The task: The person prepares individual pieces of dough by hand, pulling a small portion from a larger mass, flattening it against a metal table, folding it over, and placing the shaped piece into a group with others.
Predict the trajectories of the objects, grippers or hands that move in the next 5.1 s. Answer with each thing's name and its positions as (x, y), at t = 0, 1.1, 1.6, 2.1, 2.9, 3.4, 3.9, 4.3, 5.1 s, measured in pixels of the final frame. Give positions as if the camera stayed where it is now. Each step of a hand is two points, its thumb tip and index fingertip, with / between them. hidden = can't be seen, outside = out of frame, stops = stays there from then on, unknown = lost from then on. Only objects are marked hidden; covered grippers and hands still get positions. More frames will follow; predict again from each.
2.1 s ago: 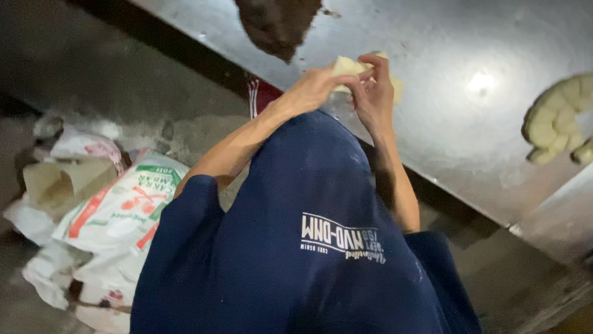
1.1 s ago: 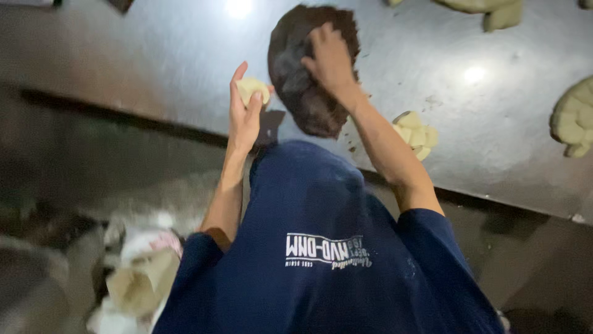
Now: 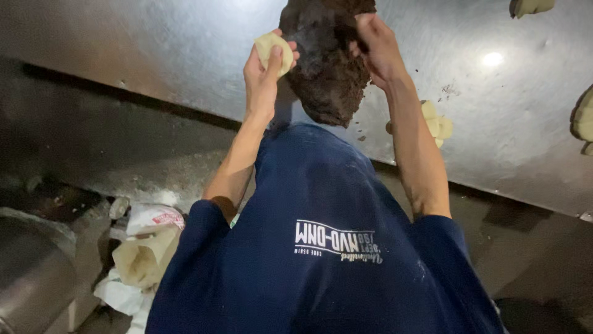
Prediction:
round pale dough piece: (274, 53) (300, 61) (325, 66) (329, 74) (322, 79) (317, 69) (318, 72) (325, 77) (365, 102)
pinch of dark brown filling: hidden (362, 56) (370, 67) hidden hidden hidden hidden hidden hidden
left hand: (277, 48)/(279, 30) (294, 53)/(300, 41) (317, 56)/(331, 51) (334, 68)/(345, 64) (341, 61)/(361, 59) (334, 52)/(360, 54) (334, 47)/(344, 53) (378, 102)/(368, 100) (239, 54)/(237, 36)
right hand: (363, 17)/(353, 19) (369, 50)/(366, 40) (367, 71)/(366, 61) (338, 99)/(343, 80) (340, 78)/(347, 68) (349, 75)/(368, 64) (343, 89)/(349, 69) (363, 93)/(355, 75) (395, 90)/(411, 78)

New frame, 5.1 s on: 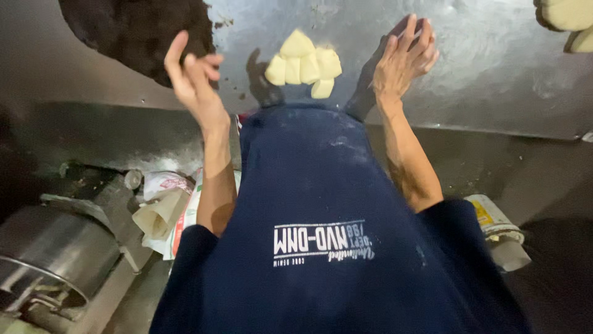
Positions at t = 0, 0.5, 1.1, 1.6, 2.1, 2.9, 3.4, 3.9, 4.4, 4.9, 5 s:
round pale dough piece: (359, 65) (386, 70) (328, 63) hidden hidden hidden hidden hidden hidden hidden hidden
clump of pale dough pieces: (303, 62) (303, 62) (303, 62) (303, 62) (321, 73) (324, 59) (335, 54) (328, 52) (326, 47) (333, 49) (333, 45)
small pale dough wedge: (322, 89) (322, 89) (322, 89) (322, 89) (322, 89) (322, 89) (337, 88) (445, 59) (422, 69) stops
left hand: (191, 59)/(183, 37) (282, 36)/(289, 20) (325, 72)/(322, 57) (299, 58)/(292, 37) (319, 63)/(314, 51) (335, 78)/(339, 46) (335, 57)/(337, 47) (341, 71)/(337, 49) (345, 32)/(342, 28) (317, 26)/(323, 27) (307, 22)/(317, 25)
right hand: (395, 38)/(413, 18) (436, 30)/(419, 15) (342, 74)/(341, 64) outside (343, 80)/(345, 58) (363, 35)/(366, 31) (341, 85)/(355, 67) (452, 61)/(451, 47) (350, 62)/(356, 51) (359, 53)/(355, 46) (365, 49)/(357, 45)

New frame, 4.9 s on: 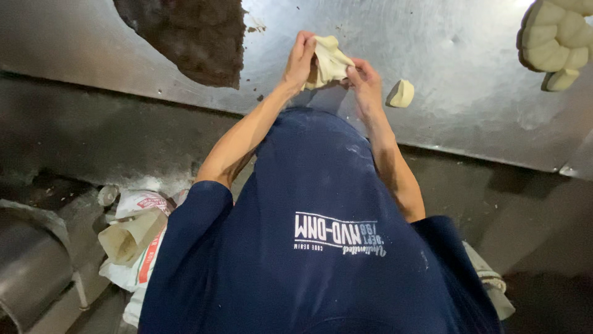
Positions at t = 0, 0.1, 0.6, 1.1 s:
ragged pale dough piece: hidden hidden (370, 64) (469, 81)
left hand: (314, 40)/(319, 42) (305, 35)/(313, 40) (294, 39)/(308, 41) (364, 130)/(371, 117)
right hand: (348, 70)/(344, 64) (353, 66)/(347, 63) (357, 63)/(364, 55) (484, 87)/(483, 77)

